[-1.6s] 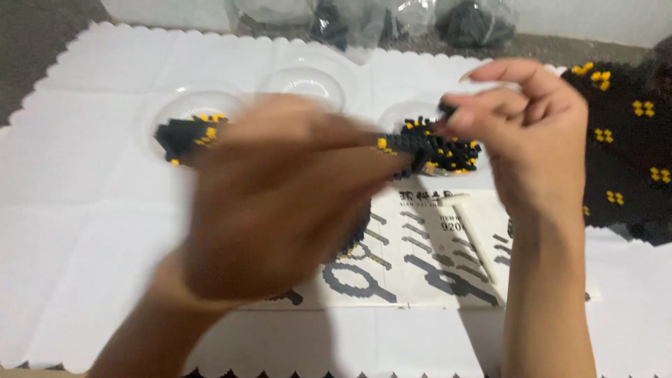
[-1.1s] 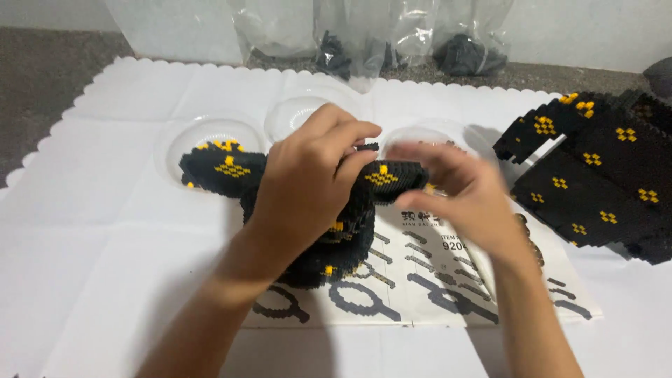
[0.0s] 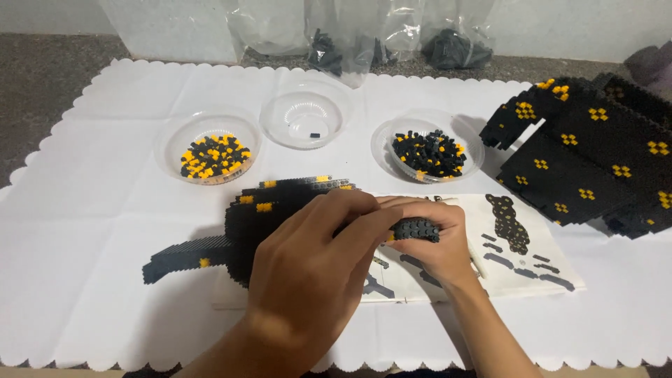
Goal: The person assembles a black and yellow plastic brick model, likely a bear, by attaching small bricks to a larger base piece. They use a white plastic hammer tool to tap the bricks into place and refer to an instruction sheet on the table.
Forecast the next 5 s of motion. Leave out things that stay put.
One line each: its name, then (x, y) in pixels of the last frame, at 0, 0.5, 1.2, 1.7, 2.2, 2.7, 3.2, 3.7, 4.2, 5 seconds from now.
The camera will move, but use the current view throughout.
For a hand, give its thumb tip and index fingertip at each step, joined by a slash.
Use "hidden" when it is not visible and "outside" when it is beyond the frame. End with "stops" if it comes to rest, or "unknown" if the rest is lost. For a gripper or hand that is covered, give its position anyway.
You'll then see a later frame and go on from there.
black and yellow brick bear head: (289, 229) (298, 239) (328, 236) (317, 224) (324, 200) (346, 194) (288, 196) (269, 201) (280, 201) (319, 183)
left hand: (364, 218)/(395, 207) (406, 230)/(418, 211) (409, 219)/(413, 221) (373, 210)/(416, 207) (389, 188)/(407, 191) (404, 215)/(434, 212) (379, 207)/(412, 199) (368, 207)/(393, 206) (381, 223)/(389, 225) (383, 184)/(386, 195)
right hand: (385, 242)/(386, 221) (383, 243)/(384, 217) (483, 212)/(473, 202) (483, 197)/(477, 182) (475, 211)/(441, 197) (539, 176)/(486, 171) (413, 246)/(416, 208) (404, 244)/(417, 202) (403, 243)/(413, 206) (464, 183)/(453, 155)

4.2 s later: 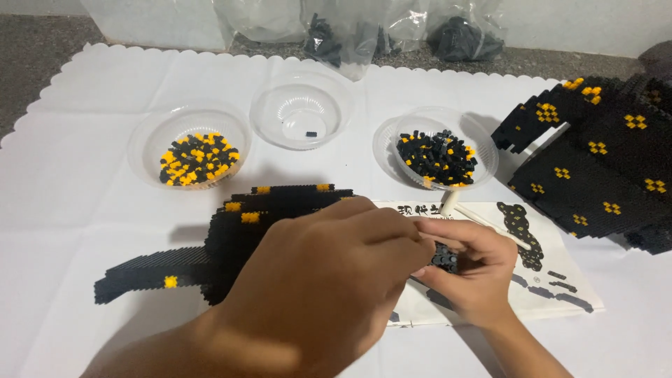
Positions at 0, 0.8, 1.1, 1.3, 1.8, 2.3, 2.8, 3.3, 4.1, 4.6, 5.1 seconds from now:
black and yellow brick bear head: (268, 242) (275, 230) (296, 234) (301, 229) (302, 224) (287, 227) stops
white plastic hammer: (478, 218) (478, 218) (478, 218) (478, 218) (475, 220) (472, 236) (479, 117) (441, 160) (503, 87) (497, 84) (492, 93)
left hand: (394, 261)/(404, 265) (396, 212)/(400, 225) (369, 185)/(380, 182) (376, 174)/(385, 158) (383, 171)/(393, 154) (372, 186)/(387, 156) (385, 170)/(375, 163) (389, 176)/(377, 158) (384, 187)/(372, 164) (386, 190)/(355, 184) (383, 187)/(350, 188)
right hand: (412, 268)/(424, 225) (489, 205)/(476, 170) (516, 157)/(504, 149) (482, 184)/(477, 187) (482, 232)/(495, 214) (494, 255)/(480, 243) (522, 152)/(481, 158) (478, 198)/(459, 187) (578, 152)/(549, 160) (542, 146)/(508, 144) (541, 143)/(509, 179)

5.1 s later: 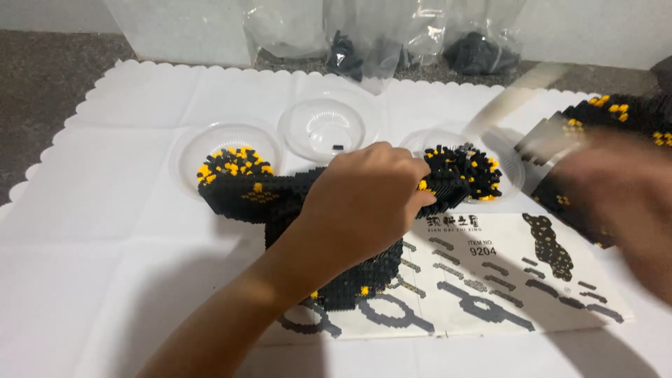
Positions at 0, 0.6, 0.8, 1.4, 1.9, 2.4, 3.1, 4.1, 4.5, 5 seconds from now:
white plastic hammer: (530, 110) (518, 167) (668, 90) (477, 256) (496, 251) stops
left hand: (426, 200)/(396, 201) (428, 201)/(402, 198) (427, 197)/(408, 189) (354, 95)/(354, 113) (216, 113)/(225, 121) (235, 190)/(244, 196) (189, 135)/(171, 124) (241, 179)/(255, 164) (231, 153)/(230, 148) (202, 136)/(204, 123)
right hand: (583, 158)/(548, 192) (557, 204)/(531, 207) (643, 191)/(639, 233) (508, 282)/(500, 263) (469, 175)/(463, 163) (468, 193)/(476, 218) (469, 195)/(469, 211) (473, 152)/(467, 146) (456, 157)/(450, 149) (470, 155)/(468, 158)

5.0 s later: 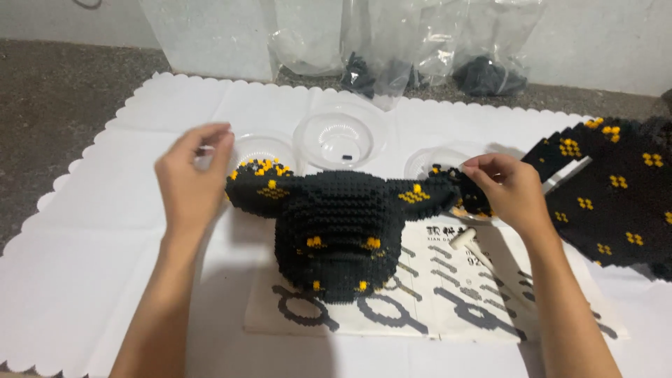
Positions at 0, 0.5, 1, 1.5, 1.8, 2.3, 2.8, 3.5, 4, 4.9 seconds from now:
black and yellow brick bear head: (339, 234) (339, 234) (344, 241) (319, 249) (315, 248) (312, 253) (315, 255) stops
small black brick: (462, 169) (485, 167) (465, 186) (468, 228) (467, 225) (474, 248) stops
left hand: (226, 138)/(228, 128) (459, 168)/(445, 148) (415, 200)/(402, 197) (399, 241)/(420, 237) (395, 241)/(417, 235) (409, 258)/(422, 256) (423, 258)/(429, 263) (420, 261)/(431, 261) (422, 265)/(433, 259) (424, 285)/(437, 268)
right hand: (468, 169)/(467, 172) (489, 161)/(485, 164) (473, 184)/(466, 177) (473, 234)/(474, 223) (477, 235)/(477, 228) (479, 254)/(490, 230) (484, 257)/(491, 234) (487, 260)/(493, 243) (491, 256)/(491, 242) (498, 250)/(490, 254)

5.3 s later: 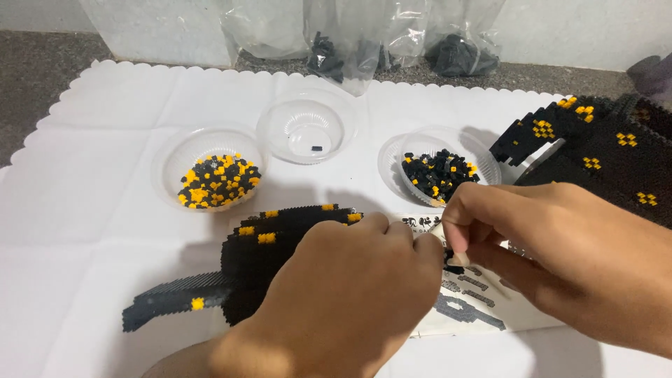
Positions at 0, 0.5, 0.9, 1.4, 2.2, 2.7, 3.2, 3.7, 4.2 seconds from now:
black and yellow brick bear head: (281, 262) (281, 260) (277, 257) (277, 261) (283, 269) (282, 270) (283, 272) (284, 276) (282, 277)
small black brick: (448, 253) (449, 254) (450, 261) (450, 265) (455, 273) (455, 272) (456, 274) (455, 270) (455, 267)
left hand: (396, 281)/(406, 271) (385, 287)/(403, 270) (370, 281)/(394, 272) (393, 285)/(400, 277) (401, 287)/(401, 287) (405, 288)/(405, 288) (406, 290)/(406, 288) (408, 295)/(408, 293) (404, 294)/(411, 285)
right hand: (462, 248)/(462, 256) (467, 247)/(461, 252) (474, 254)/(482, 257) (479, 261)/(502, 266) (490, 268)/(506, 290) (493, 266)/(505, 292) (494, 272)/(504, 295) (492, 274)/(503, 291) (484, 260)/(474, 274)

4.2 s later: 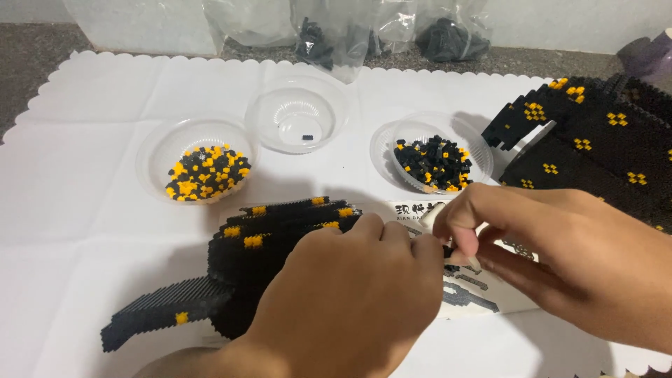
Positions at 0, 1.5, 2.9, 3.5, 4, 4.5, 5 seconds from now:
left hand: (397, 281)/(404, 271) (390, 263)/(394, 262) (388, 272)/(392, 275) (392, 274)/(394, 274) (391, 277)/(391, 284) (392, 280)/(395, 285) (391, 278)/(393, 291)
right hand: (475, 244)/(466, 258) (455, 266)/(443, 243) (461, 268)/(461, 242) (463, 264)/(460, 240) (457, 264)/(454, 247) (459, 257)/(459, 247) (460, 259)/(460, 245)

